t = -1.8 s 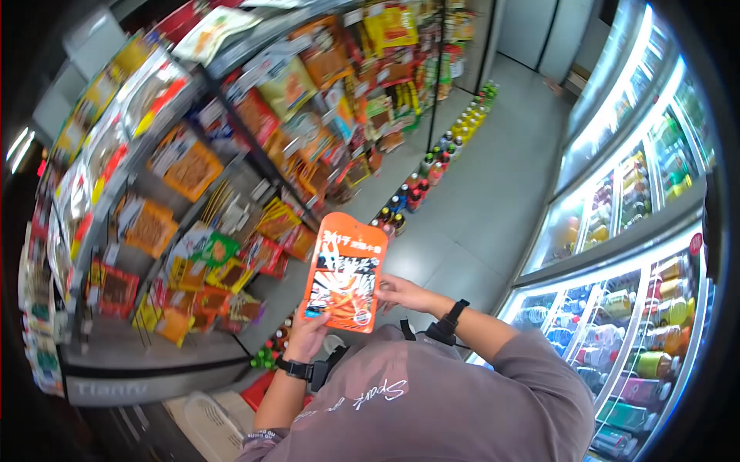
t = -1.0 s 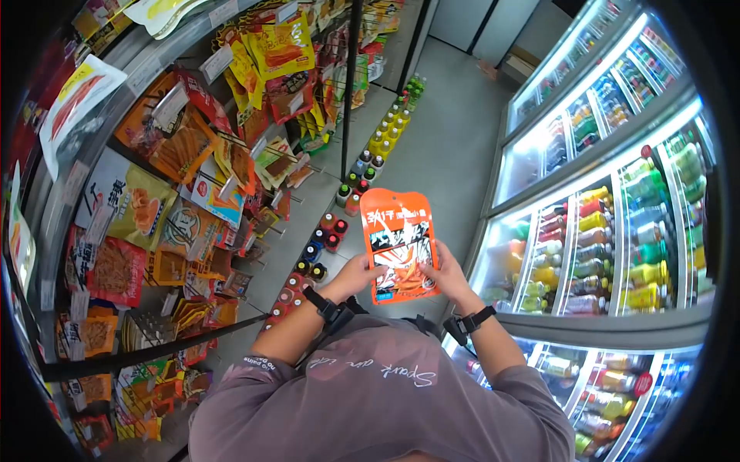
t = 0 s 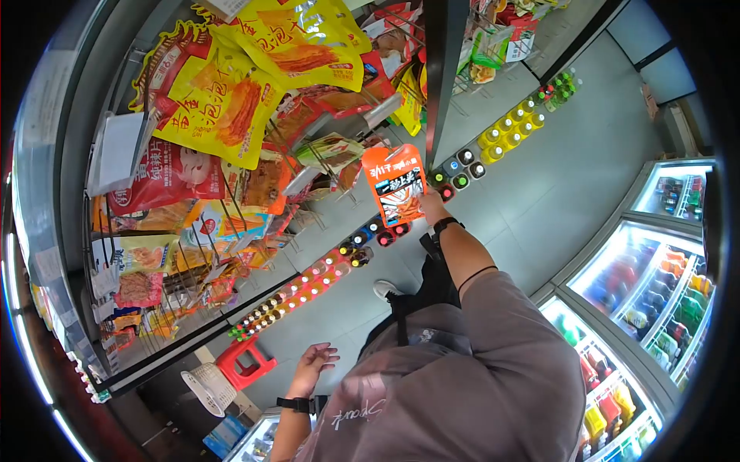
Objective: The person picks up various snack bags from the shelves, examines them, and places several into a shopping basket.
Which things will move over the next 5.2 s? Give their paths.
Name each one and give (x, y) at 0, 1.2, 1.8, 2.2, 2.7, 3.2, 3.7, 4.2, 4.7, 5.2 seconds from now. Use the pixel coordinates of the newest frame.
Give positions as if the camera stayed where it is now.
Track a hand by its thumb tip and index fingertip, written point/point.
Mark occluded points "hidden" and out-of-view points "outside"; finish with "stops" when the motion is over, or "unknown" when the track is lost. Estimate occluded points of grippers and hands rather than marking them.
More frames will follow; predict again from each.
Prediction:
orange snack pouch with black-and-white print: (397, 185) (383, 152) hidden hidden hidden hidden hidden hidden hidden hidden
left hand: (326, 354)/(330, 347) (325, 356)/(328, 349) (325, 363)/(328, 358) (334, 352)/(337, 348) (332, 378)/(334, 373) (342, 409)/(345, 405) (314, 421)/(317, 417) (268, 430)/(270, 427) (229, 417)/(234, 418) (218, 413)/(223, 412)
right hand: (418, 193)/(416, 191) (406, 164)/(406, 159) (442, 246)/(443, 245) (479, 275)/(477, 274) (455, 275)/(455, 272) (354, 302)/(355, 300) (263, 360)/(267, 357) (255, 343)/(258, 343) (264, 369)/(269, 366) (264, 388)/(270, 384)

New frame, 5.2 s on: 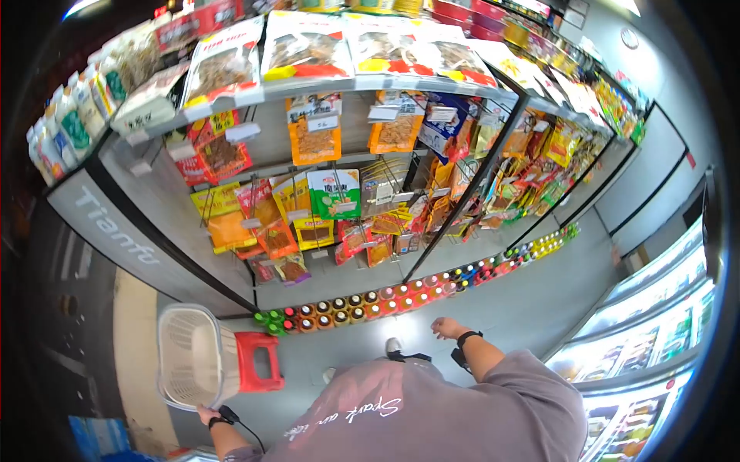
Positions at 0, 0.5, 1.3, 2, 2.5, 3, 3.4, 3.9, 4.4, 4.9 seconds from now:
beige shopping basket with grey handles: (195, 356) (237, 384) (308, 327) (319, 332) (302, 353) (307, 336) (323, 324) stops
bunch of yellow snack bags with red labels: (391, 219) (391, 219) (391, 219) (391, 219) (391, 219) (391, 219) (391, 219) (392, 223) (392, 226) (394, 235)
left hand: (195, 400)/(203, 404) (183, 371)/(185, 371) (288, 341)/(287, 329) (295, 341)/(304, 334) (292, 349)/(294, 348) (287, 349)/(288, 347) (304, 350)/(303, 350) (310, 349)/(306, 350) (310, 345)/(308, 345) (312, 342)/(310, 342)
right hand: (433, 329)/(433, 330) (431, 335)/(429, 336) (367, 318)/(367, 317) (300, 342)/(297, 336) (382, 298)/(378, 297) (411, 225)/(411, 218) (403, 219)/(399, 202) (398, 219)/(397, 210) (400, 221)/(400, 220) (403, 230)/(404, 228)

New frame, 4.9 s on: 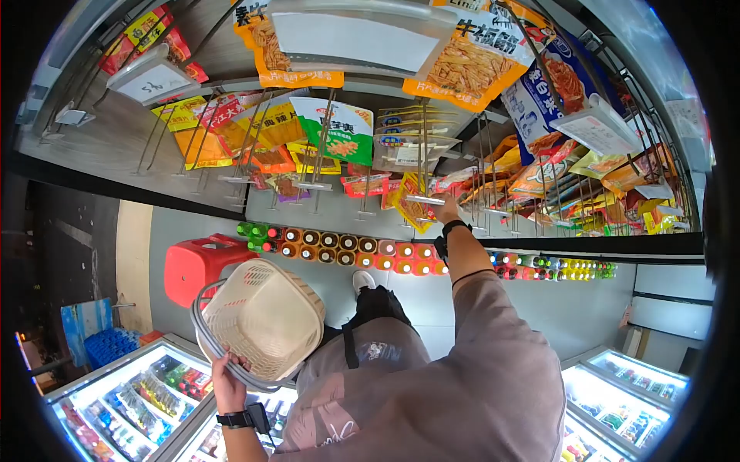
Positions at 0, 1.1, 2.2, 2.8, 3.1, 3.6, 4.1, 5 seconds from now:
beige shopping basket with grey handles: (261, 320) (264, 326) (267, 326) (247, 326) (225, 323) (183, 332) (170, 346) (183, 341)
bunch of yellow snack bags with red labels: (414, 202) (412, 204) (408, 229) (395, 259) (366, 284) (211, 316) (219, 309) (188, 337)
left hand: (224, 357)/(227, 349) (229, 360)/(231, 353) (232, 356)/(235, 348) (215, 346)/(218, 338) (209, 334)/(212, 325) (194, 338)/(197, 327) (181, 355)/(182, 341) (184, 356)/(188, 338)
right hand: (427, 202)/(430, 198) (428, 212)/(430, 206) (424, 225)/(425, 224) (414, 250)/(417, 248) (381, 273)/(387, 269) (228, 304)/(228, 293) (242, 304)/(238, 305) (315, 279)/(317, 273)

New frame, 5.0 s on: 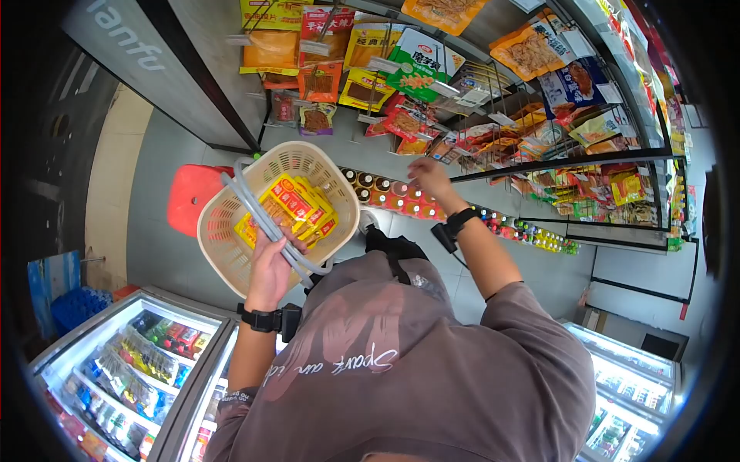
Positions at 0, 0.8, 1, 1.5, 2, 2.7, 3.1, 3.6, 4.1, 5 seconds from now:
beige shopping basket with grey handles: (279, 219) (335, 206) (332, 207) (327, 207) (338, 216) (326, 222) (298, 233) (279, 230) (271, 244) (264, 222)
bunch of yellow snack bags with red labels: (287, 215) (341, 196) (338, 197) (333, 195) (346, 207) (337, 212) (312, 228) (268, 235) (241, 257) (299, 203)
bunch of red snack bags with white labels: (405, 120) (400, 120) (397, 116) (400, 116) (404, 129) (402, 167) (399, 192) (332, 183) (285, 219) (270, 223)
left hand: (281, 238)/(281, 219) (325, 251)/(314, 248) (326, 247)/(315, 244) (325, 251)/(314, 246) (330, 255)/(320, 248) (316, 260)/(307, 250) (292, 252)/(287, 241) (287, 242)/(284, 227) (296, 261)/(293, 238) (260, 268)/(256, 258)
right hand: (411, 170)/(408, 167) (421, 118)/(426, 113) (424, 113)/(427, 112) (422, 111)/(423, 110) (422, 125)/(422, 123) (418, 155)/(419, 154) (414, 176)/(414, 173) (378, 154)/(375, 147) (293, 187)/(299, 171) (384, 110)/(389, 105)

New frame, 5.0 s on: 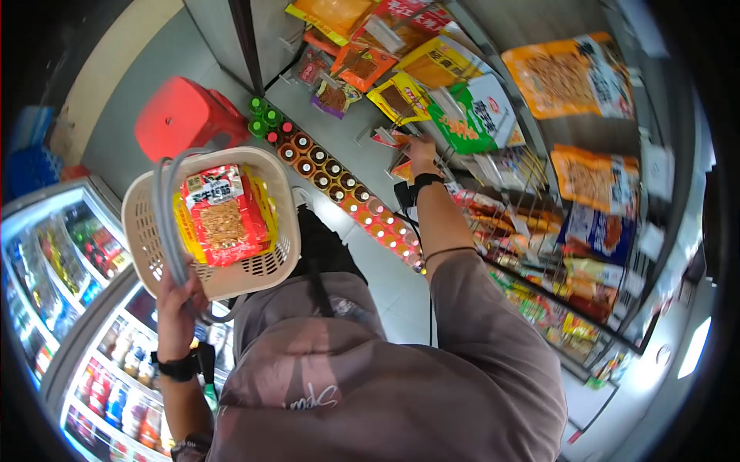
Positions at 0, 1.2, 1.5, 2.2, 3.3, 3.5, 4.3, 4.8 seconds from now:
beige shopping basket with grey handles: (213, 222) (216, 211) (206, 222) (145, 256) (147, 199) (144, 190) (145, 186) (134, 212)
bunch of yellow snack bags with red labels: (264, 217) (262, 193) (258, 210) (181, 250) (182, 171) (175, 158) (181, 158) (169, 189)
bunch of red snack bags with white labels: (223, 215) (227, 200) (217, 213) (154, 251) (166, 181) (160, 169) (163, 169) (153, 196)
yellow snack bags with dark brown strips: (401, 99) (377, 137) (361, 165) (265, 172) (132, 199) (131, 183) (130, 180) (119, 210)
orange snack bags with clear windows: (363, 65) (363, 65) (363, 65) (363, 65) (363, 65) (356, 61) (332, 87) (308, 128)
left hand: (188, 281)/(190, 259) (192, 274)/(193, 256) (182, 278)/(184, 257) (151, 276)/(157, 248) (120, 260)/(131, 242) (116, 255)/(130, 243) (119, 247)/(131, 232) (117, 262)/(128, 239)
right hand: (410, 136)/(418, 133) (399, 138)/(401, 135) (390, 156)/(390, 155) (329, 176)/(328, 158) (370, 76)/(381, 77) (374, 66)/(389, 65) (349, 86)/(353, 87) (332, 109)/(335, 107)

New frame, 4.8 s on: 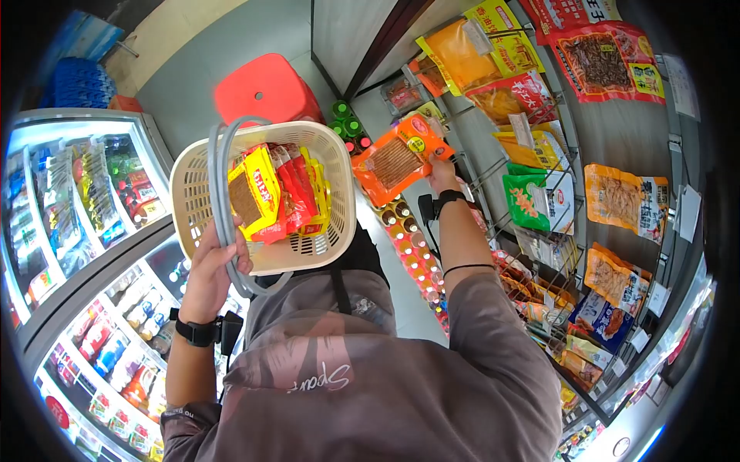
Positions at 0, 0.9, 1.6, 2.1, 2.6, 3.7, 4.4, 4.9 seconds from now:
beige shopping basket with grey handles: (264, 199) (220, 248) (250, 182) (246, 167) (251, 167) (227, 205) (182, 240) (154, 254)
bunch of yellow snack bags with red labels: (317, 193) hidden (295, 167) (282, 144) (284, 144) (265, 177) (221, 222) hidden
bunch of red snack bags with white labels: (294, 192) hidden (281, 169) (270, 148) (274, 148) (252, 184) (209, 226) hidden
yellow snack bags with dark brown strips: (251, 193) (184, 244) (223, 196) (222, 173) (227, 171) hidden (154, 254) (130, 267)
orange snack bags with clear windows: (400, 159) (277, 213) (247, 181) (243, 164) (247, 165) (224, 200) (190, 231) (144, 233)
pale yellow snack bag with orange bottom: (429, 75) (429, 75) (429, 75) (427, 72) (431, 74) (376, 93) (339, 148) (225, 200)
left hand: (232, 246)/(240, 221) (219, 288)/(229, 253) (227, 234)/(234, 215) (221, 219)/(228, 213) (228, 213)/(232, 212) (212, 260)/(218, 244) (177, 277)/(183, 253) (161, 283)/(167, 252)
right hand: (430, 152)/(431, 150) (292, 186)/(299, 168) (413, 105)/(416, 100) (433, 80)/(439, 85) (444, 94)/(446, 84) (395, 94)/(398, 101) (365, 138)/(374, 131) (260, 184)/(261, 167)

